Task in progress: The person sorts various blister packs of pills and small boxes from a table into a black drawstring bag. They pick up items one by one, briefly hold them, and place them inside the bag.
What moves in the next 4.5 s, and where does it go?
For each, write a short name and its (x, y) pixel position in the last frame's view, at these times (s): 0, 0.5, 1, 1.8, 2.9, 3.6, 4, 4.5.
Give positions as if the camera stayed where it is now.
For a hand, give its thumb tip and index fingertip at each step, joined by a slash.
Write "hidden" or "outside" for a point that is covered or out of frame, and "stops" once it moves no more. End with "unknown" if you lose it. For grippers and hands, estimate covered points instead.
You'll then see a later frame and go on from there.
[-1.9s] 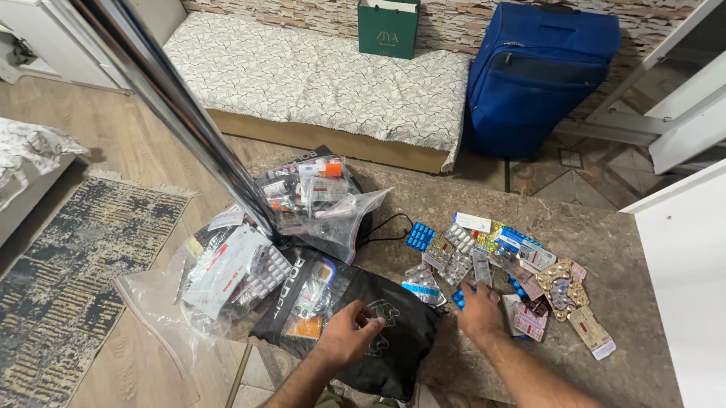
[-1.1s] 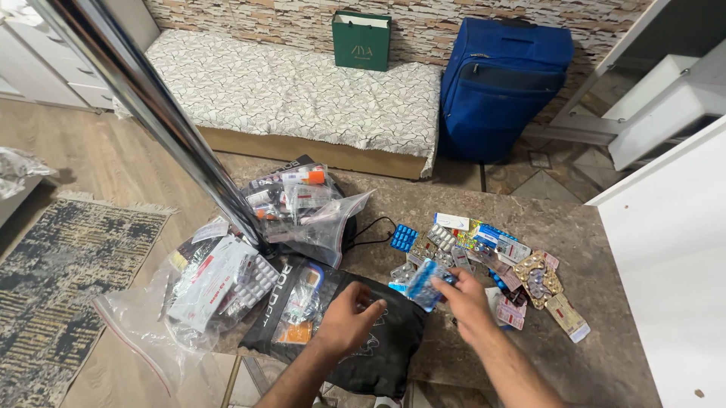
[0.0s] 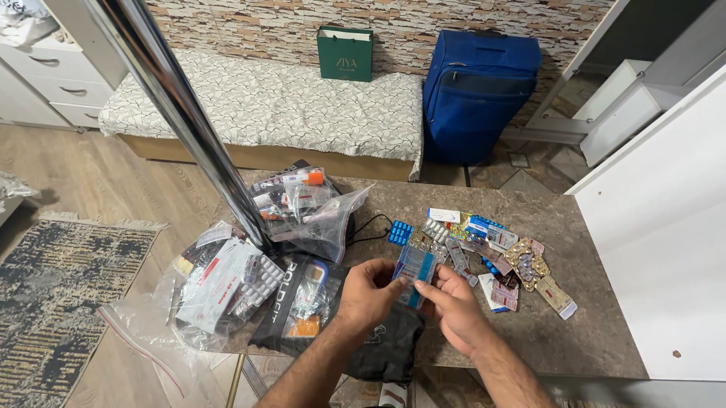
large blue blister pack: (413, 275) (421, 290) (417, 278) (406, 288) (413, 290) (413, 272) (415, 266) (421, 268)
left hand: (406, 279)/(404, 272) (406, 299)/(417, 287) (399, 286)/(393, 283) (387, 267)/(390, 265) (395, 268)/(384, 277) (406, 273)/(403, 281) (393, 268)/(395, 261) (405, 272)/(400, 252)
right hand: (419, 282)/(414, 268) (426, 276)/(419, 267) (426, 279)/(419, 266) (421, 285)/(417, 270) (414, 289)/(407, 271) (428, 274)/(426, 256) (438, 260)/(419, 264) (429, 272)/(427, 255)

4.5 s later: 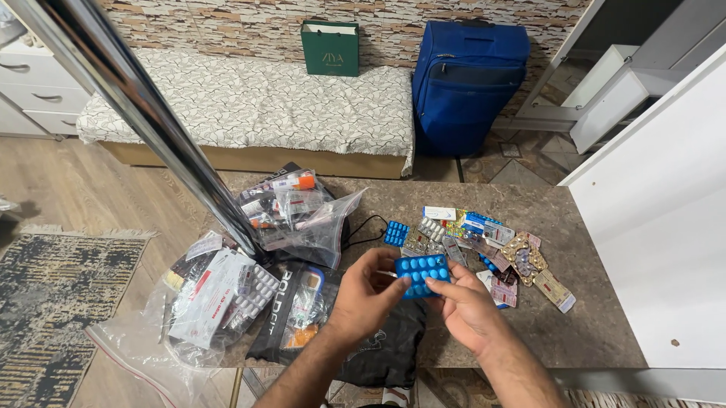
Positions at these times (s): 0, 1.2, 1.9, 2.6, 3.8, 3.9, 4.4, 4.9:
black drawstring bag: (336, 325) (336, 321) (322, 316) (324, 323) (354, 314) (357, 311) (366, 307) (368, 305)
large blue blister pack: (422, 275) (406, 343) (403, 335) hidden hidden hidden hidden hidden
left hand: (406, 282)/(400, 260) (373, 321)/(367, 316) (354, 316)/(347, 308) (353, 310)/(346, 323) (394, 329)/(381, 320) (395, 325)/(382, 317) (402, 310)/(391, 307) (406, 307)/(398, 307)
right hand: (430, 279)/(427, 260) (408, 337)/(400, 328) (398, 324)/(377, 318) (365, 326)/(356, 315) (469, 307)/(481, 288) (483, 314)/(500, 291) (494, 311)/(504, 302) (488, 301)/(503, 313)

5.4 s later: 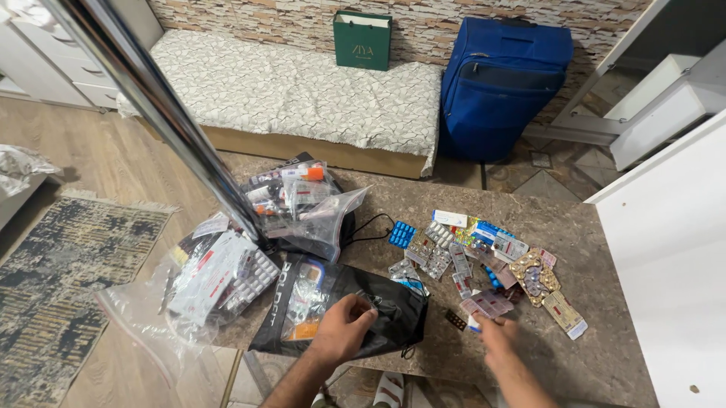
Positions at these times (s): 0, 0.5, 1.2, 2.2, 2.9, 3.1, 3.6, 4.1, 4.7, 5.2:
black drawstring bag: (340, 309) (330, 315) (326, 320) stops
pink-backed blister pack of pale pills: (485, 305) (404, 289) (386, 281) (371, 308) (362, 292) (367, 286) (373, 295) (399, 324) (390, 303) (400, 312)
left hand: (372, 314)/(367, 313) (372, 295)/(360, 281) (375, 295)/(378, 293) (363, 307)/(353, 314) (356, 286)/(358, 287) (356, 288)/(362, 288) (359, 287)/(360, 290) (377, 310)/(385, 311) (371, 303)/(370, 299) (392, 328)/(388, 324)
right hand: (474, 314)/(482, 320) (423, 311)/(417, 296) (432, 287)/(434, 273) (409, 290)/(407, 281) (387, 310)/(392, 284) (407, 295)/(415, 274) (402, 300)/(404, 283) (435, 299)/(439, 302) (433, 308)/(429, 294) (426, 313)/(425, 294)

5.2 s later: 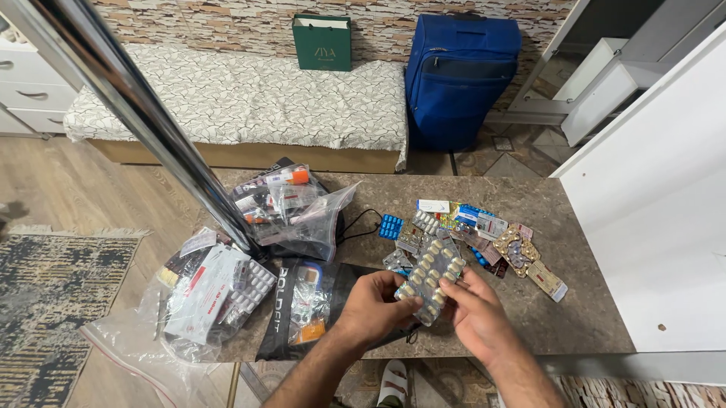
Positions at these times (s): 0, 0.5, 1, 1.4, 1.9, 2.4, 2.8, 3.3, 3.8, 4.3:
pink-backed blister pack of pale pills: (430, 281) (434, 293) (432, 275) (443, 289) (439, 291) (436, 317) (417, 319) (406, 333) (417, 328) (409, 320)
left hand: (419, 300)/(413, 298) (419, 285)/(417, 294) (417, 288)/(414, 280) (414, 319)/(427, 297) (422, 302)/(420, 290) (414, 287)/(412, 278) (394, 291)/(386, 283) (382, 292)/(369, 294) (369, 294)/(364, 293) (374, 282)/(370, 301)
right hand: (446, 283)/(440, 267) (447, 280)/(436, 266) (461, 272)/(433, 286) (450, 289)/(434, 278) (445, 289)/(436, 278) (429, 305)/(426, 304) (407, 306)/(404, 312) (399, 332)/(381, 316) (412, 312)/(386, 295) (392, 304)/(374, 306)

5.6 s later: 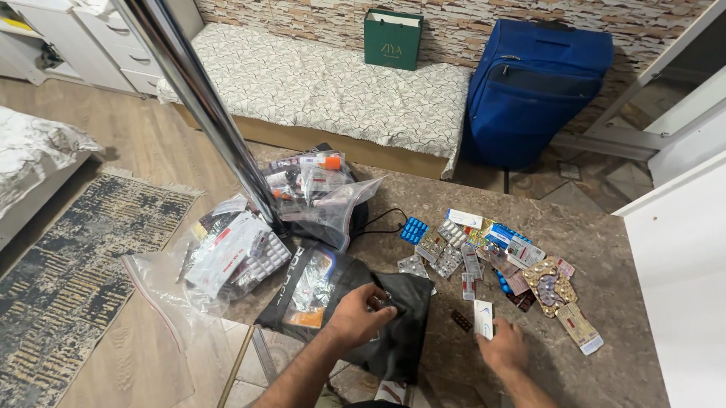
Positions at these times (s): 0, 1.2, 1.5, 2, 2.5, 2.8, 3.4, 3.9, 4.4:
black drawstring bag: (349, 313) (335, 310) stops
small white medicine box with blue end: (483, 320) (413, 284) (406, 279) (392, 267) (394, 270) (396, 277) (408, 264) (402, 267) (389, 259)
left hand: (391, 313)/(380, 301) (398, 292)/(396, 289) (389, 274)/(394, 274) (365, 247)/(380, 248) (371, 258)/(371, 273) (374, 277)/(378, 254) (374, 259)/(377, 261) (375, 275)/(379, 261) (383, 263)/(390, 255)
right hand: (478, 337)/(498, 321) (419, 290)/(418, 275) (423, 286)/(423, 263) (403, 289)/(409, 259) (423, 272)/(405, 275) (421, 276)/(411, 271) (422, 275)/(417, 267) (401, 277)/(407, 268) (399, 278)/(399, 261)

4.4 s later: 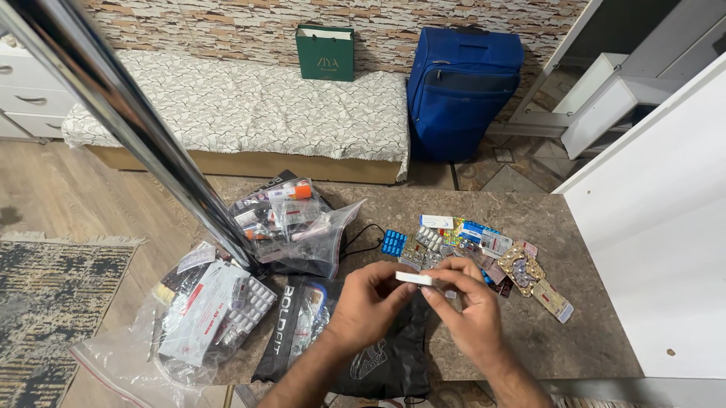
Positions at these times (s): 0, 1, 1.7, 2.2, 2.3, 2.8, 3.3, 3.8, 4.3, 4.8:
black drawstring bag: (343, 337) (343, 337) (346, 335) (342, 327) (340, 327) (328, 325) (324, 322) (338, 313) (345, 318) (343, 319)
small white medicine box with blue end: (414, 279) (425, 295) (441, 347) (408, 337) (399, 338) hidden hidden hidden hidden hidden
left hand: (416, 286)/(418, 276) (409, 297)/(407, 273) (401, 308)/(385, 277) (400, 331)/(377, 323) (400, 333)/(372, 321) (371, 309)/(362, 314) (337, 291)/(344, 306) (330, 279)/(340, 281) (376, 310)/(365, 315) (378, 315)/(365, 317)
right hand: (427, 295)/(424, 279) (431, 306)/(431, 295) (440, 357)/(434, 356) (407, 338)/(391, 336) (401, 340)/(387, 333) (376, 340)/(366, 320) (364, 332)/(346, 322) (427, 303)/(424, 293) (444, 318)/(438, 311) (457, 325)/(459, 311)

